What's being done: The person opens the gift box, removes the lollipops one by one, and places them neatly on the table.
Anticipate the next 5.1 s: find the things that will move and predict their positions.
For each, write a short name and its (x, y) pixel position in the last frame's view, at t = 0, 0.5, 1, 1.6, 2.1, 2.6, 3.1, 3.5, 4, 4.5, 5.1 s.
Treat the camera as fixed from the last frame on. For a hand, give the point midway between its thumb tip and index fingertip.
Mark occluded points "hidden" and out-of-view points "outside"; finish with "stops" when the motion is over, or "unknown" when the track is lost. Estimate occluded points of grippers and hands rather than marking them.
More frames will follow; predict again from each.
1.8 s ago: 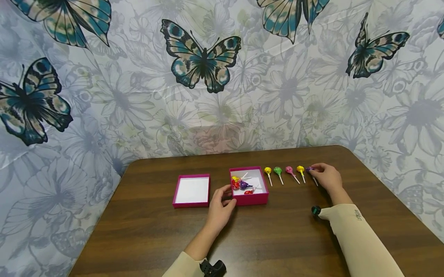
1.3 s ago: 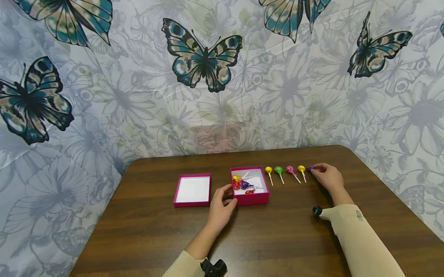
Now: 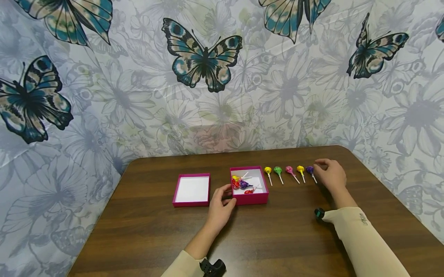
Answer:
red lollipop: (250, 192) (250, 192) (250, 192) (250, 192) (250, 192) (250, 192) (248, 191) (248, 191) (247, 183) (252, 164) (276, 159)
right hand: (316, 163) (304, 157) (281, 156) (259, 176) (250, 183) (248, 191) (247, 194) (246, 194) (244, 184) (252, 165) (274, 160)

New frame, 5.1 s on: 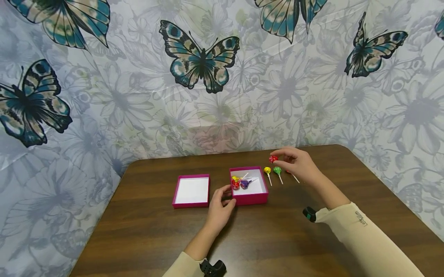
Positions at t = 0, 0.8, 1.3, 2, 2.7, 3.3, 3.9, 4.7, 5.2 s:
red lollipop: (274, 159) (309, 168) (317, 176) (322, 186) (319, 187) stops
right hand: (273, 160) (309, 168) (317, 175) (322, 184) (318, 187) (319, 186) (322, 184) (297, 162) (263, 168)

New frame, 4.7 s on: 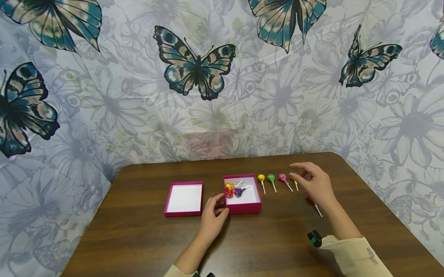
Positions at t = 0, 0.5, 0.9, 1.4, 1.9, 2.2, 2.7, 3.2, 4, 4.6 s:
purple lollipop: (239, 192) (239, 192) (239, 192) (239, 192) (239, 192) (238, 192) (238, 194) (238, 195) (236, 185) (249, 176)
right hand: (292, 172) (258, 176) (246, 181) (238, 189) (238, 192) (237, 194) (237, 195) (236, 196) (236, 186) (248, 175)

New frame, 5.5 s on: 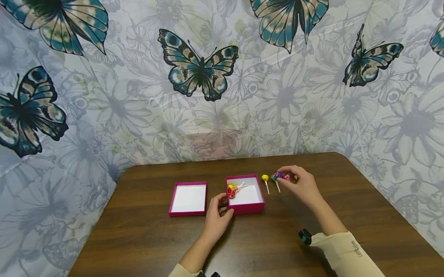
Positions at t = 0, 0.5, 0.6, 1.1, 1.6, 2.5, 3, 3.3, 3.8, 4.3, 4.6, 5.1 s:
purple lollipop: (279, 175) (293, 182) (295, 183) (299, 189) (301, 195) (299, 199) stops
right hand: (280, 177) (294, 183) (296, 183) (300, 189) (302, 195) (303, 198) (302, 196) (303, 194) (298, 188) (280, 183) (270, 183) (250, 188)

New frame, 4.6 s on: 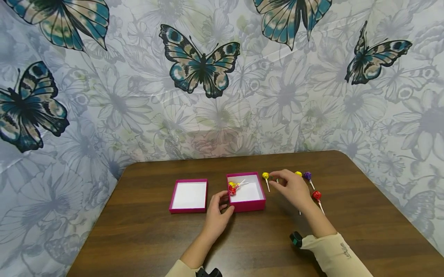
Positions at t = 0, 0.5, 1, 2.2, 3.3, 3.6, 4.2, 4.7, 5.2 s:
red lollipop: (232, 192) (232, 192) (232, 192) (233, 191) (232, 192) (232, 191) (239, 183) (248, 178) (266, 177)
right hand: (270, 180) (251, 185) (239, 188) (232, 193) (230, 195) (230, 193) (238, 186) (245, 179) (266, 178)

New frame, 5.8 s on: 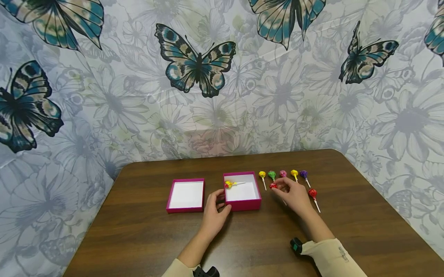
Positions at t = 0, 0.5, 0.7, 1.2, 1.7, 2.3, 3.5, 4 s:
red lollipop: (274, 186) (280, 191) (282, 192) (284, 193) (285, 193) (286, 195) (285, 197) hidden
right hand: (275, 188) (280, 192) (282, 193) (285, 194) (285, 194) (286, 192) (268, 175) (246, 179)

